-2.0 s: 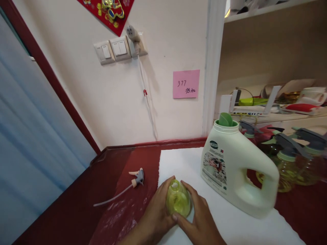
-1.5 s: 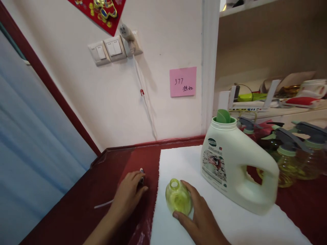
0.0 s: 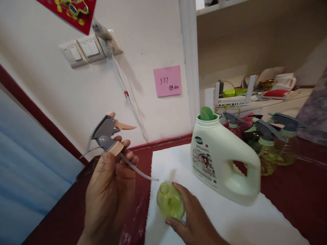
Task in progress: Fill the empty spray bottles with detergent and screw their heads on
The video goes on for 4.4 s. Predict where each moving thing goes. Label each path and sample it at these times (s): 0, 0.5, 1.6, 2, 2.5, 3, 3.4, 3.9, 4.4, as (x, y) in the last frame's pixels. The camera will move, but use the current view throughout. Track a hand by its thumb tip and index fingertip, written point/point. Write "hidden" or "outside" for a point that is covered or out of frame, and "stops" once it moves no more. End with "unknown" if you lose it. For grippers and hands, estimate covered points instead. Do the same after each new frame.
grey spray head with peach trigger and tube: (107, 134) (148, 161) (159, 175) (163, 178) (160, 179) (158, 180) (158, 180) (158, 180) (160, 179)
left hand: (106, 147)/(116, 141) (152, 171)/(153, 167) (162, 187)/(159, 176) (166, 190)/(164, 178) (166, 190)/(164, 181) (165, 191)/(163, 183) (166, 191)/(164, 184) stops

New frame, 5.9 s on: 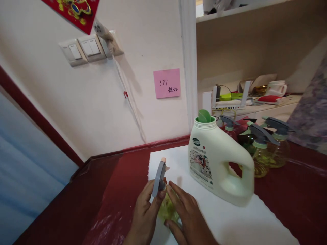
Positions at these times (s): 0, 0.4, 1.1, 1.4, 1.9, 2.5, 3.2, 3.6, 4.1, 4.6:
clear yellow-green spray bottle: (168, 208) (168, 205) (161, 215) (161, 215) (158, 217) (158, 215) (159, 213) (162, 211) (161, 210) (160, 213)
left hand: (164, 188)/(167, 178) (165, 189)/(167, 174) (164, 192)/(168, 186) (168, 192)/(163, 186) (161, 193)/(167, 189) (166, 194)/(166, 186) (165, 189)/(163, 184) (169, 194)/(165, 184) (165, 194)/(165, 188) (165, 195)/(167, 183)
right hand: (174, 218)/(166, 189) (175, 203)/(172, 178) (165, 183)/(171, 186) (165, 185)/(171, 189) (163, 185)/(171, 190) (165, 185)/(172, 189) stops

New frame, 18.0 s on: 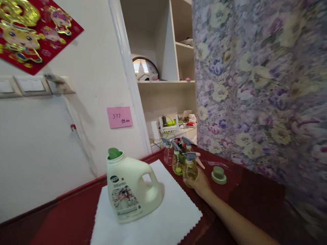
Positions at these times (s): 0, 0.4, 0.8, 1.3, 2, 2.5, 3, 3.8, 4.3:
clear yellow-green spray bottle: (191, 173) outside outside outside outside outside outside outside outside
grey spray head with peach trigger and tube: (192, 157) (148, 198) (103, 233) outside outside outside hidden hidden outside
right hand: (186, 179)/(188, 167) outside/(148, 200) outside/(115, 230) outside outside outside outside outside outside/(126, 215)

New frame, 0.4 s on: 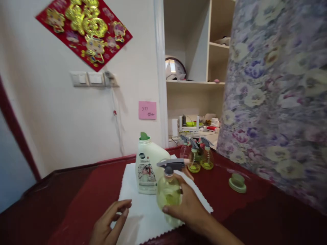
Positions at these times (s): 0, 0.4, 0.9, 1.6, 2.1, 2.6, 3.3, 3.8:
clear yellow-green spray bottle: (170, 196) (133, 215) (115, 238) (121, 236) (123, 229) (124, 227) (124, 228) (138, 209)
grey spray head with peach trigger and tube: (173, 165) (139, 180) (117, 199) (114, 201) (103, 197) (74, 201) (49, 202) (42, 206)
left hand: (126, 210)/(129, 204) (112, 207)/(120, 197) (119, 210)/(127, 195) (121, 210)/(127, 202) (116, 205)/(119, 197) (94, 201)/(97, 196) (72, 203)/(72, 188) (73, 203)/(75, 195)
right hand: (164, 208)/(166, 176) (131, 228)/(139, 190) outside/(126, 204) outside/(126, 203) outside/(129, 203) outside/(130, 202) outside/(129, 202) (144, 219)/(147, 184)

